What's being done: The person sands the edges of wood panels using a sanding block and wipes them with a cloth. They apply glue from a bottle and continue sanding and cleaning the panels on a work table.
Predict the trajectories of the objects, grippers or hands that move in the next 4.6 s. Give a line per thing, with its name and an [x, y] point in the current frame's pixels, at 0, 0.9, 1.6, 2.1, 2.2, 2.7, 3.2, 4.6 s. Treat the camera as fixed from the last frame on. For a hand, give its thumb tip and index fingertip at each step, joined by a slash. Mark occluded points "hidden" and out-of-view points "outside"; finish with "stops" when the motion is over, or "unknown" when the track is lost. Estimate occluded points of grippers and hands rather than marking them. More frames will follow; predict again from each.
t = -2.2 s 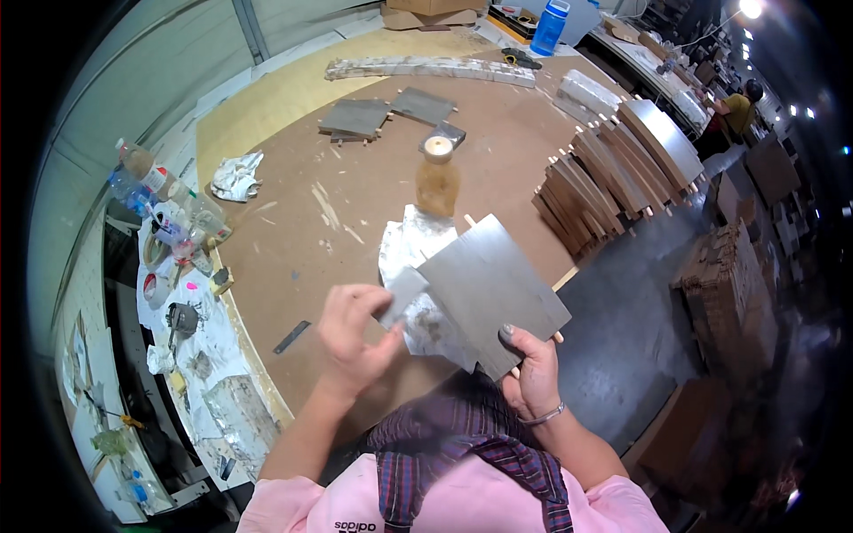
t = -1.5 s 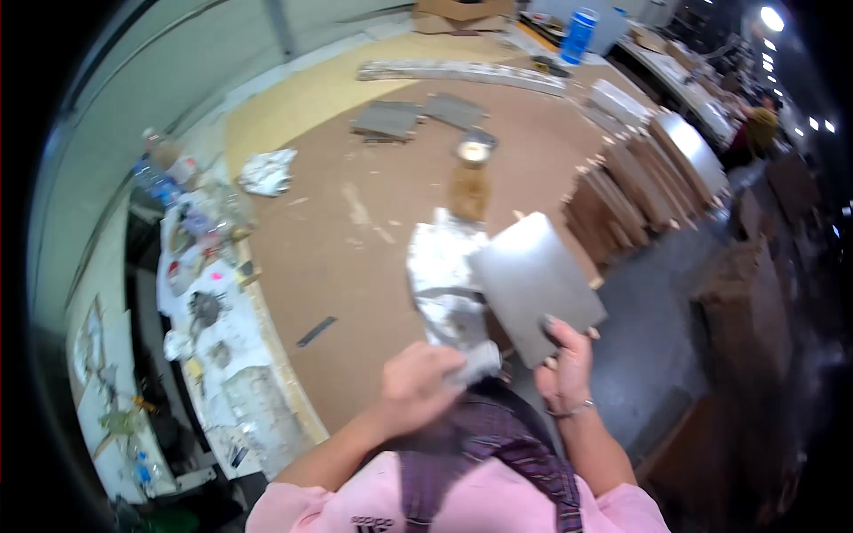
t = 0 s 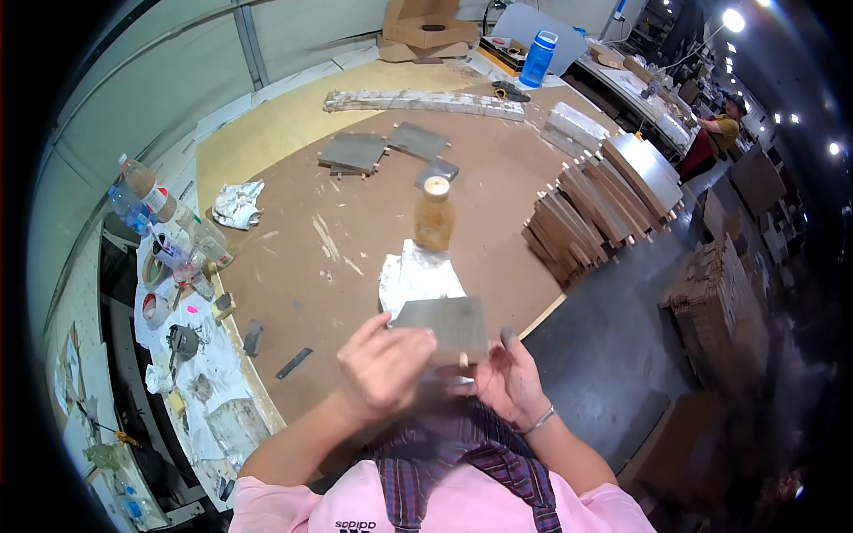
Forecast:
grey wood panel with dowels: [441, 329] [425, 319] [475, 327] [486, 324] [486, 321] [488, 306] [476, 313] [481, 324]
grey sanding block: [253, 337] [253, 337] [253, 337] [253, 335] [254, 332] [403, 332] [458, 348] [390, 330]
left hand: [415, 355]/[429, 342] [372, 325]/[375, 318] [430, 364]/[447, 355] [255, 334]/[244, 329] [260, 344]/[245, 339] [403, 356]/[386, 324] [449, 369]/[441, 352] [388, 352]/[381, 340]
right hand: [506, 326]/[453, 338] [484, 359]/[506, 307] [495, 357]/[476, 324] [539, 310]/[481, 297] [533, 311]/[480, 300] [540, 294]/[477, 279] [523, 301]/[474, 292] [526, 334]/[486, 313]

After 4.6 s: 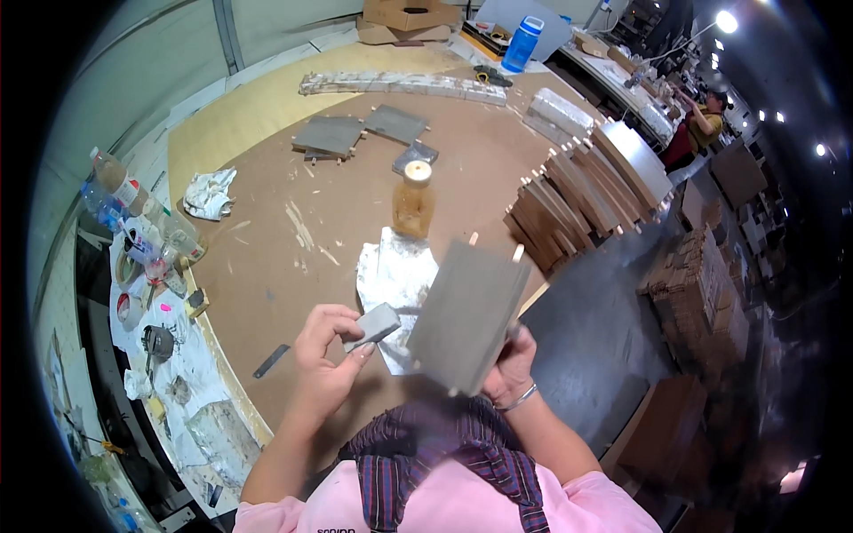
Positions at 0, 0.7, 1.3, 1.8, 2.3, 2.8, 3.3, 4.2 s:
grey wood panel with dowels: [467, 316] [466, 346] [453, 342] [428, 335] [420, 346] [460, 359] [463, 350] [452, 366]
grey sanding block: [372, 328] [458, 326] [398, 276] [399, 318] [419, 329] [444, 318] [454, 333] [423, 317]
left hand: [368, 348]/[361, 336] [451, 347]/[438, 331] [390, 291]/[395, 272] [357, 322]/[384, 299] [370, 322]/[391, 309] [400, 321]/[422, 297] [445, 354]/[434, 320] [419, 327]/[406, 302]
right hand: [515, 326]/[471, 304] [465, 385]/[439, 336] [487, 384]/[441, 336] [471, 337]/[441, 315] [424, 328]/[454, 305] [456, 341]/[442, 305] [482, 375]/[455, 298] [482, 394]/[446, 307]

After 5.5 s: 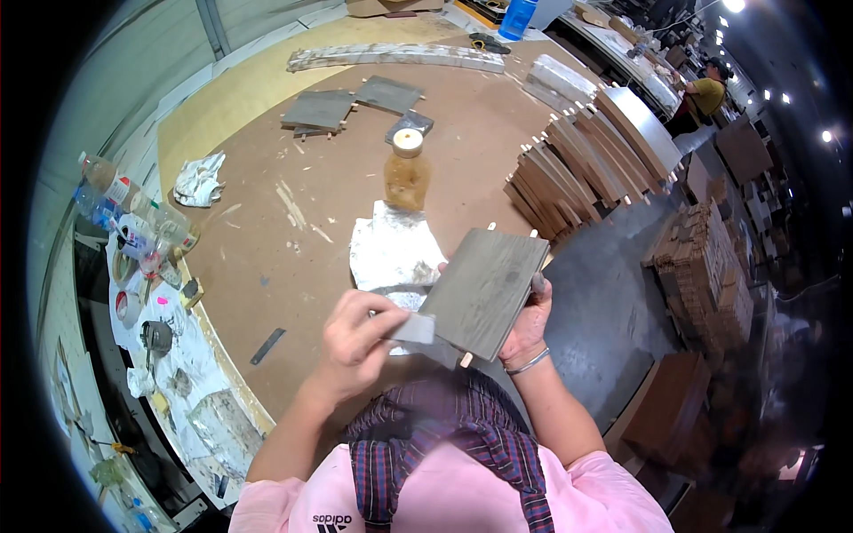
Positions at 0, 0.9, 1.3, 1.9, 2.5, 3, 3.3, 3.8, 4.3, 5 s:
grey wood panel with dowels: [482, 292] [476, 291] [476, 291] [488, 293] [481, 293] [449, 314] [441, 326] [442, 330] [443, 325] [441, 320]
grey sanding block: [408, 326] [448, 357] [460, 357] [377, 319] [379, 329] [384, 374] [350, 299] [347, 280] [319, 291] [273, 300]
left hand: [391, 342]/[410, 316] [428, 370]/[435, 339] [434, 370]/[442, 339] [370, 339]/[370, 308] [374, 349]/[374, 319] [375, 383]/[374, 354] [349, 324]/[346, 288] [347, 305]/[344, 271] [299, 296]/[314, 288] [269, 285]/[263, 281]
right hand: [543, 273]/[478, 239] [546, 274]/[470, 234] [542, 274]/[468, 235] [560, 281]/[477, 231] [547, 272]/[457, 236] [496, 277]/[466, 277] [489, 286]/[454, 285] [485, 290]/[456, 291] [499, 292]/[463, 288] [492, 295]/[464, 288]

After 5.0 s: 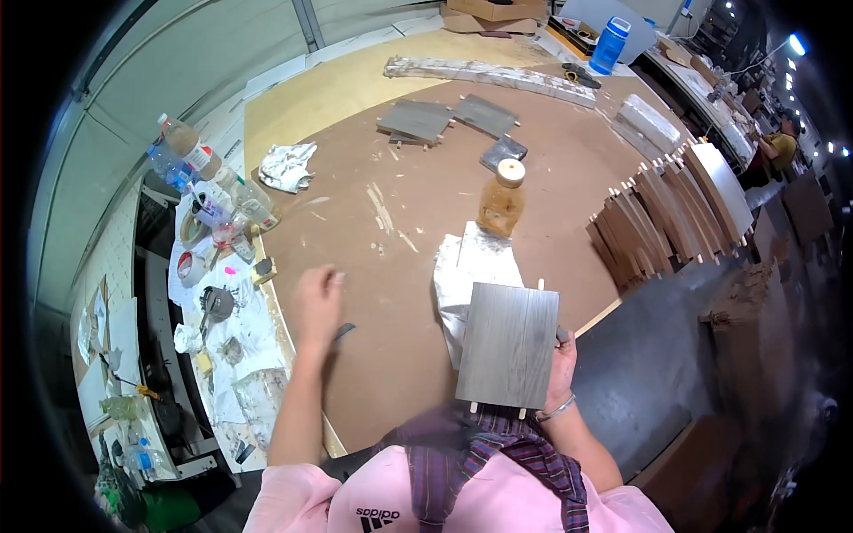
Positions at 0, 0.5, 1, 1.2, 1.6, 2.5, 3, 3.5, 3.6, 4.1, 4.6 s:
grey wood panel with dowels: [508, 345] [527, 346] [514, 356] [525, 366] [522, 359] [545, 319] [538, 302] [546, 312] [547, 312] [548, 313] [547, 320]
grey sanding block: [355, 299] [323, 298] stops
stained white wiping cloth: [465, 273] [479, 283] [505, 292] [540, 295] [509, 289] [546, 320] [542, 332] [479, 307] [467, 305] [477, 302] [477, 302]
left hand: [345, 282]/[339, 276] [435, 298]/[439, 283] [470, 321]/[489, 300] [495, 330]/[525, 307] [465, 319]/[498, 297] [509, 374]/[527, 363] [518, 386]/[533, 378] [455, 339]/[455, 333] [439, 325]/[439, 318] [498, 361]/[491, 308] [505, 368]/[509, 324]
right hand: [559, 329]/[535, 318] [572, 337]/[525, 316] [549, 350]/[510, 317] [545, 351]/[506, 321] [558, 348]/[515, 326] [595, 299]/[547, 272] [580, 296]/[532, 276] [601, 293]/[547, 264] [607, 294]/[544, 261] [616, 301]/[535, 260] [619, 315]/[551, 279]

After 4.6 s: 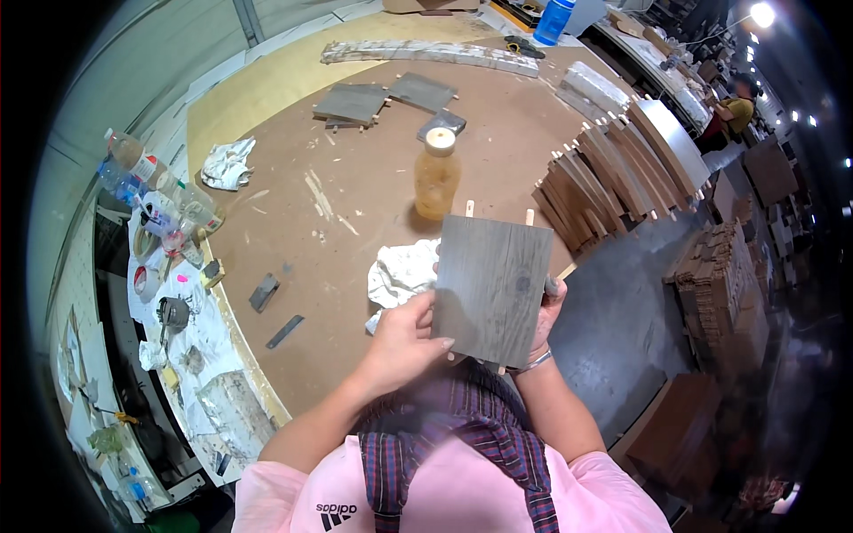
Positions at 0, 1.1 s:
grey wood panel with dowels: [492, 290] [452, 295]
left hand: [455, 345]/[454, 299] [422, 336]/[419, 315]
right hand: [569, 278]/[491, 247] [521, 277]/[474, 253]

